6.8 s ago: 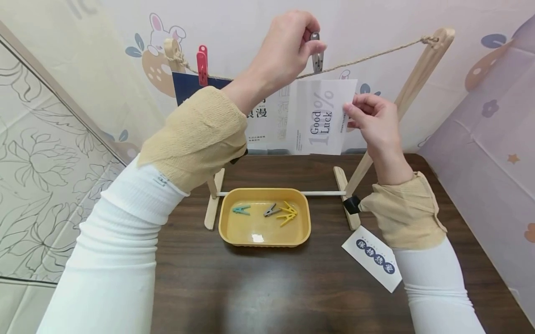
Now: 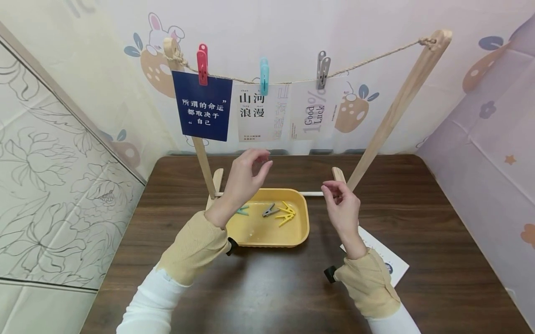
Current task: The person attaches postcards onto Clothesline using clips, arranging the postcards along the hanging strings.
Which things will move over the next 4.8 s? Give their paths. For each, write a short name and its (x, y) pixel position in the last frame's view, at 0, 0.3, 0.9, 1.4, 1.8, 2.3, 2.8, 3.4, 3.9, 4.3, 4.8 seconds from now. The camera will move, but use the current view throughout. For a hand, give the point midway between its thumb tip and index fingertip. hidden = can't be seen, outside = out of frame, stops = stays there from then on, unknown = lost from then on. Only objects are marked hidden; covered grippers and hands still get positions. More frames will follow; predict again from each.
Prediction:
teal clothespin: (242, 211) (242, 211) (242, 211) (242, 211) hidden hidden hidden hidden (251, 206) (254, 206) (255, 208)
left hand: (279, 159) (273, 173) (262, 193) (256, 204) (255, 207) (256, 212) (255, 215) (258, 213) (263, 210) (267, 208) (267, 209)
right hand: (333, 186) (326, 197) (318, 211) (316, 216) (315, 217) (315, 217) (315, 217) (315, 218) (322, 221) (339, 227) (363, 237)

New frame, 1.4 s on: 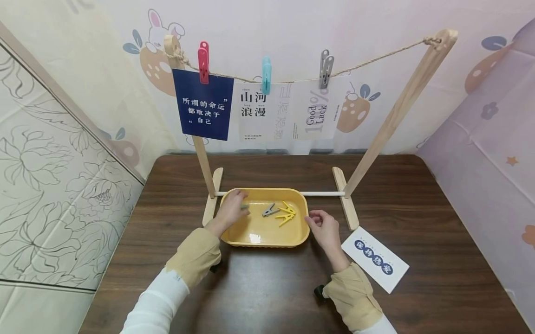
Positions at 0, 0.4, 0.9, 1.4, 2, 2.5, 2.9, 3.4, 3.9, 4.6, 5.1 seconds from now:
teal clothespin: (245, 209) hidden hidden hidden hidden (251, 206) (255, 207) (256, 209) (259, 214) (260, 215) (261, 218)
left hand: (256, 204) (255, 207) (256, 212) (255, 215) (258, 213) (263, 210) (268, 209) (268, 209) (268, 210) (268, 213) (269, 215)
right hand: (317, 216) (316, 217) (315, 217) (316, 217) (315, 218) (322, 222) (339, 228) (364, 237) (384, 246) (386, 248) (385, 252)

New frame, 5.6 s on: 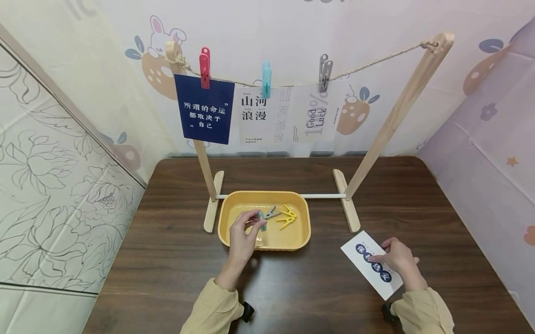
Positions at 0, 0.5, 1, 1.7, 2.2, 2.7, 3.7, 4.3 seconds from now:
teal clothespin: (262, 221) (264, 220) (264, 218) (274, 204) (284, 187) (300, 179) (337, 140) (361, 96)
white postcard with four blue circles: (374, 264) (374, 267) (375, 268) (377, 255) (372, 237) (370, 219) (376, 180) (381, 155)
left hand: (271, 218) (272, 217) (273, 214) (285, 202) (295, 188) (311, 180) (353, 137) (381, 87)
right hand: (388, 256) (389, 258) (395, 255) (396, 247) (397, 233) (400, 217) (407, 179) (413, 155)

